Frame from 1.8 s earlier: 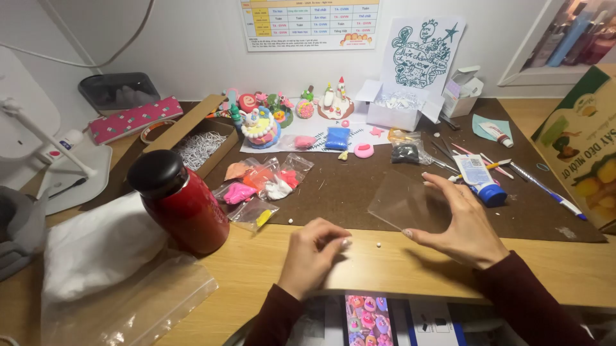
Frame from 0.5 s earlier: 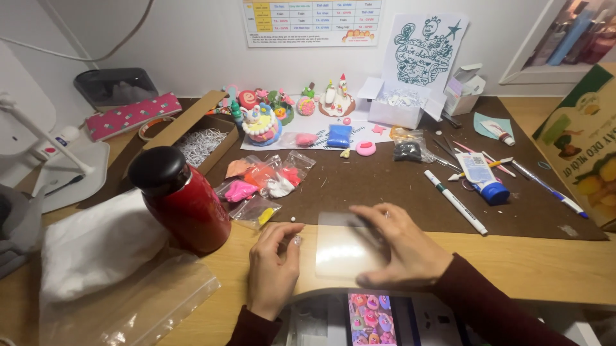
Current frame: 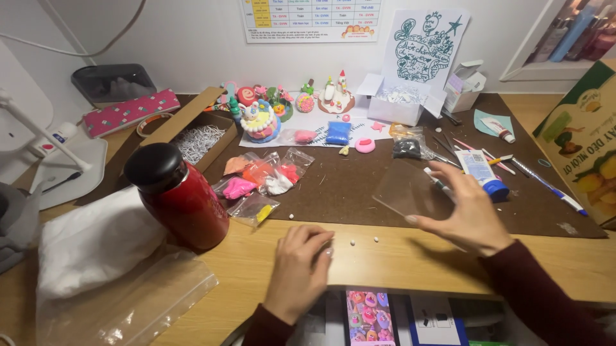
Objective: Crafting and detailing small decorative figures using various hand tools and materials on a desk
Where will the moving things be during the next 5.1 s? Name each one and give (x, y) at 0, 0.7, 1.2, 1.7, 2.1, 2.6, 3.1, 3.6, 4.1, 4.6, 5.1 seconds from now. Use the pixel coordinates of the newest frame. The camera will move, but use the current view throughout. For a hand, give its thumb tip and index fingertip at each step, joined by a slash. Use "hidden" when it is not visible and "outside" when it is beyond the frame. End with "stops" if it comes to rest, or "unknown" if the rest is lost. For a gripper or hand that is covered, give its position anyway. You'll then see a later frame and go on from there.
round pink clay face with red lips: (365, 145) (365, 145) (365, 145) (365, 145) (365, 145) (365, 145) (365, 145) (366, 146) (381, 142) (388, 169) (389, 168)
tiny white clay ball: (376, 240) hidden hidden hidden hidden hidden (382, 256) (383, 251) hidden hidden hidden
left hand: (327, 253)/(334, 237) (342, 254)/(349, 236) (332, 248)/(340, 232) (327, 243)/(337, 228) (325, 244)/(336, 228) (325, 244)/(336, 228) (327, 165)/(337, 150) (368, 152)/(358, 126) (385, 154)/(381, 130) (394, 185)/(392, 152) (395, 183)/(394, 151)
right hand: (410, 223)/(428, 165) (387, 271)/(375, 241) (381, 263)/(371, 239) (382, 276)/(366, 245) (392, 271)/(372, 247) (395, 254)/(381, 232) (382, 263)/(376, 243) (386, 257)/(381, 249) (428, 191)/(422, 183) (398, 165)/(395, 158) (400, 168)/(392, 157)

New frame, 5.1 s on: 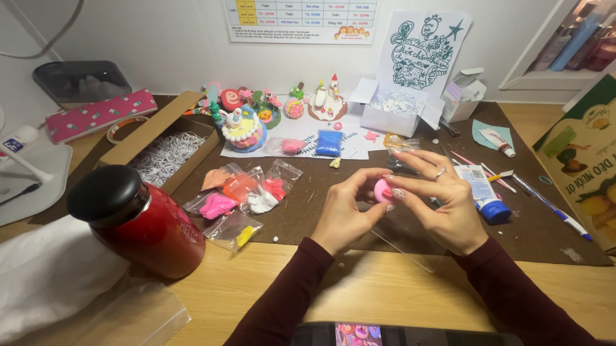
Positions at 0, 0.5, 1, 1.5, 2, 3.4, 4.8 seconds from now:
right hand: (397, 192)/(389, 180) (407, 198)/(402, 176) (421, 194)/(411, 172) (424, 201)/(409, 181) (427, 195)/(409, 178) (404, 202)/(402, 187) (429, 200)/(415, 193)

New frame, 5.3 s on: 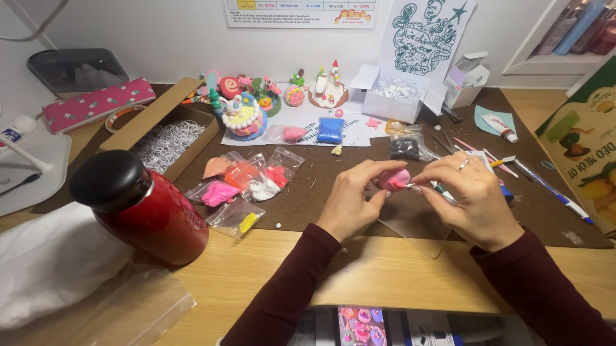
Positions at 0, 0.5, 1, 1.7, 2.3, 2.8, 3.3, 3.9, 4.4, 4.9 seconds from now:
yellow sculpting tool with white tips: (496, 163) (496, 163) (496, 163) (496, 163) (475, 174) (473, 151) (430, 179) (429, 178) (430, 177) (444, 191)
left hand: (381, 192)/(403, 166) (382, 194)/(406, 168) (379, 194)/(405, 168) (395, 192)/(395, 166) (388, 186)/(395, 161) (383, 186)/(397, 156) (387, 185)/(397, 156) (389, 185)/(397, 156) stops
right hand: (421, 185)/(417, 184) (417, 189)/(410, 188) (423, 186)/(419, 187) (428, 205)/(416, 197) (477, 188)/(466, 173) (462, 148)/(457, 138) (426, 186)/(414, 175) stops

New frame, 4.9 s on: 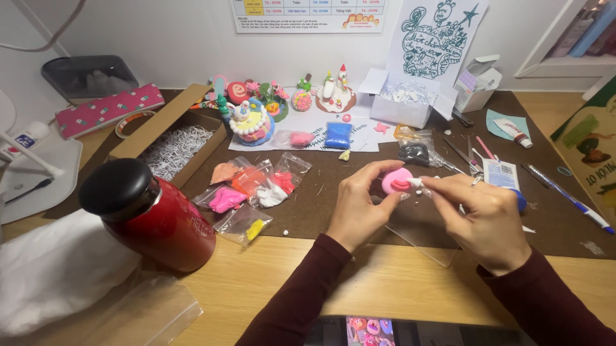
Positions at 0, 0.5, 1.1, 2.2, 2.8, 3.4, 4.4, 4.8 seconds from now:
round pink clay face with red lips: (398, 182) (362, 188) (332, 192) stops
yellow sculpting tool with white tips: (458, 203) (471, 195) (502, 228) stops
tiny white clay ball: (419, 192) (419, 192) (419, 204) (389, 232) (352, 228) hidden (351, 232) (352, 233)
tiny white clay ball: (353, 259) (353, 259) (353, 259) (353, 259) (353, 259) (364, 238) hidden hidden
left hand: (403, 191)/(402, 168) (370, 196)/(364, 177) (331, 193)/(325, 175) (387, 231)/(388, 213) (349, 217)/(354, 211) (349, 231)/(355, 227) (350, 228)/(355, 226) (347, 225)/(356, 226)
right hand: (435, 192)/(424, 182) (477, 191)/(470, 189) (423, 197)/(421, 195) (389, 223)/(377, 218) (383, 250)/(373, 239) (370, 244)/(367, 238) (379, 245)/(374, 238) (379, 254)/(373, 250)

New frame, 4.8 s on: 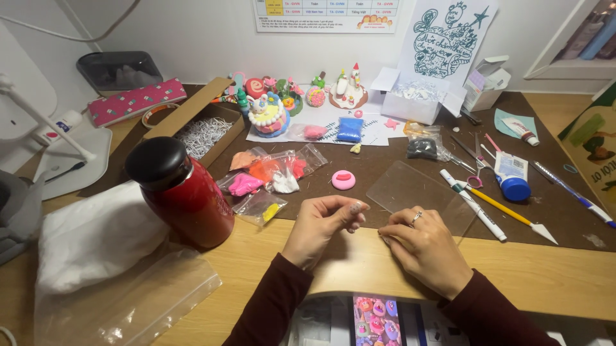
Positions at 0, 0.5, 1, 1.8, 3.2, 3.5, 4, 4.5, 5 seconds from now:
tiny white clay ball: (363, 211) (364, 211) (365, 212) hidden hidden hidden (360, 245) stops
tiny white clay ball: hidden (385, 226) (385, 226) (386, 225) (403, 251) stops
left hand: (358, 205)/(366, 208) (352, 209)/(354, 197) (364, 215)/(366, 212) (361, 219)/(360, 204) (347, 198)/(347, 199) (348, 203)/(347, 204) (334, 252)/(354, 224) (312, 242)/(320, 232) (314, 245)/(322, 237)
right hand: (387, 237)/(381, 233) (389, 232)/(384, 218) (368, 222)/(363, 213) (389, 233)/(390, 224) (411, 259)/(404, 234) (397, 267)/(391, 242) (406, 264)/(401, 232) (346, 287)/(337, 250) (358, 278)/(355, 251)

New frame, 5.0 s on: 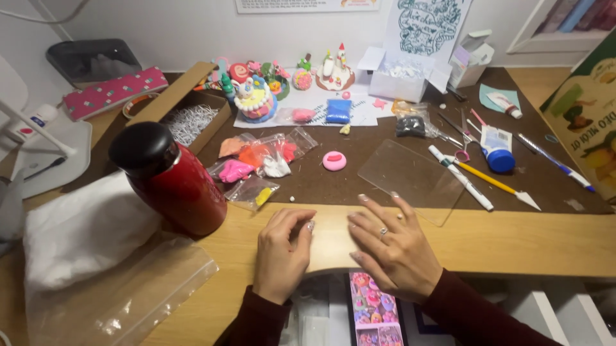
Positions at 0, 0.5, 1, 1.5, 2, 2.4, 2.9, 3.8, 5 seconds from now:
left hand: (308, 225)/(315, 217) (308, 226)/(315, 218) (307, 226)/(314, 218) (313, 226)/(319, 218) (360, 241)/(355, 214) (364, 241)/(358, 223) (337, 238)/(336, 219) (353, 223)/(343, 228) (363, 148)/(368, 145)
right hand: (352, 254)/(348, 229) (354, 245)/(354, 213) (356, 250)/(348, 215) (417, 237)/(408, 206) (389, 255)/(383, 226) (404, 247)/(397, 212) (420, 251)/(410, 220) (436, 250)/(431, 218) (384, 138)/(383, 135)

